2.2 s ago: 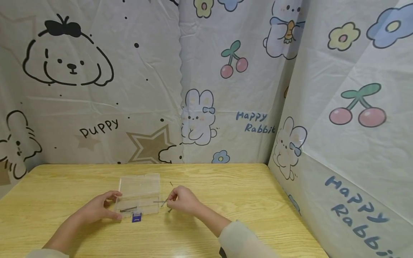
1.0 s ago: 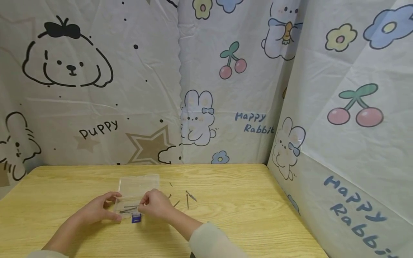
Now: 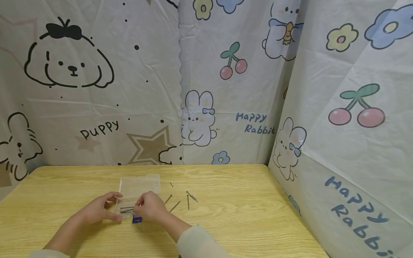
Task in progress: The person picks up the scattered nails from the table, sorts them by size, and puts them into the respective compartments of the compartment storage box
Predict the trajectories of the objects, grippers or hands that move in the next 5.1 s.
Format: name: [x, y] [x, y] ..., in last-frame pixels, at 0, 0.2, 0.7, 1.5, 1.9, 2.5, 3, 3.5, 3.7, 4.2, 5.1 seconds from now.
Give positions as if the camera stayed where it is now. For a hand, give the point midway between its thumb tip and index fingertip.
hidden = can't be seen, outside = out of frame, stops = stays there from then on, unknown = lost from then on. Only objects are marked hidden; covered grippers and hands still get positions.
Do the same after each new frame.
right hand: [139, 207] [138, 206] [142, 204] [160, 197] [171, 196] [189, 194] [199, 197] [197, 200] [197, 200] [200, 198] [193, 199]

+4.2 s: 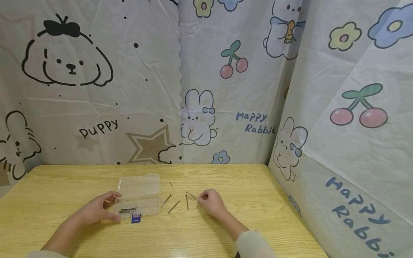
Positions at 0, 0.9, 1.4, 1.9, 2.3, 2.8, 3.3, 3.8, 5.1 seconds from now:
long metal nail: [192, 195] [184, 198] [174, 200] [163, 203] [155, 204] [149, 205] [147, 206] [146, 208] [146, 210]
right hand: [200, 198] [192, 199] [183, 200] [173, 203] [166, 204] [161, 205] [157, 206] [157, 205] [188, 201]

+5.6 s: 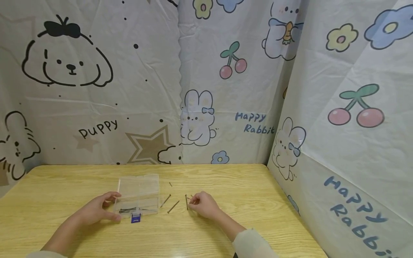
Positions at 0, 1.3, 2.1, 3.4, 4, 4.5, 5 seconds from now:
long metal nail: [187, 202] [185, 202] [185, 199] [176, 199] [169, 200] [162, 202] [156, 203]
right hand: [190, 204] [193, 203] [192, 200] [185, 199] [178, 200] [172, 202] [166, 203]

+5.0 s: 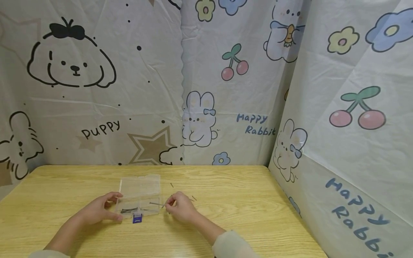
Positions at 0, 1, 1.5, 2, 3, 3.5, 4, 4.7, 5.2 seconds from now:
long metal nail: [157, 204] [148, 206] [148, 208] [148, 209] hidden hidden hidden hidden hidden
right hand: [167, 204] [158, 206] [158, 205] [168, 201] [181, 201] [181, 202] [181, 205] [184, 203] [184, 201]

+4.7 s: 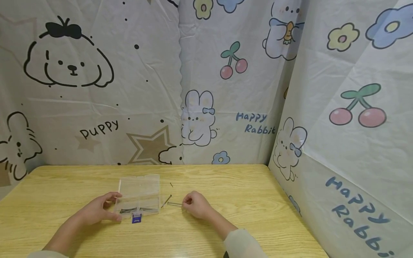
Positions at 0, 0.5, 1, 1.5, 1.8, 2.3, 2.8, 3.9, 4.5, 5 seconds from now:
long metal nail: [174, 204] [175, 201] [174, 199] [172, 198] [169, 198] [163, 200] [157, 202] [148, 206] [147, 208] hidden
right hand: [184, 203] [184, 200] [183, 199] [181, 198] [179, 198] [173, 199] [167, 201] [158, 204] [159, 201] [171, 196]

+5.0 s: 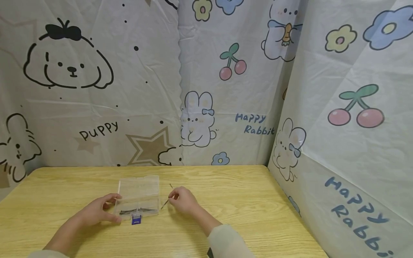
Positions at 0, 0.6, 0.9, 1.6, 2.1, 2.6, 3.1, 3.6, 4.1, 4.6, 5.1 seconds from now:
long metal nail: [165, 204] [165, 204] [165, 204] [166, 202] [167, 202] [170, 201] [173, 197] [171, 196] [167, 197] [161, 198] [157, 199]
right hand: [170, 197] [173, 197] [172, 195] [171, 196] [173, 198] [179, 198] [182, 195] [180, 194] [176, 195] [171, 196] [167, 197]

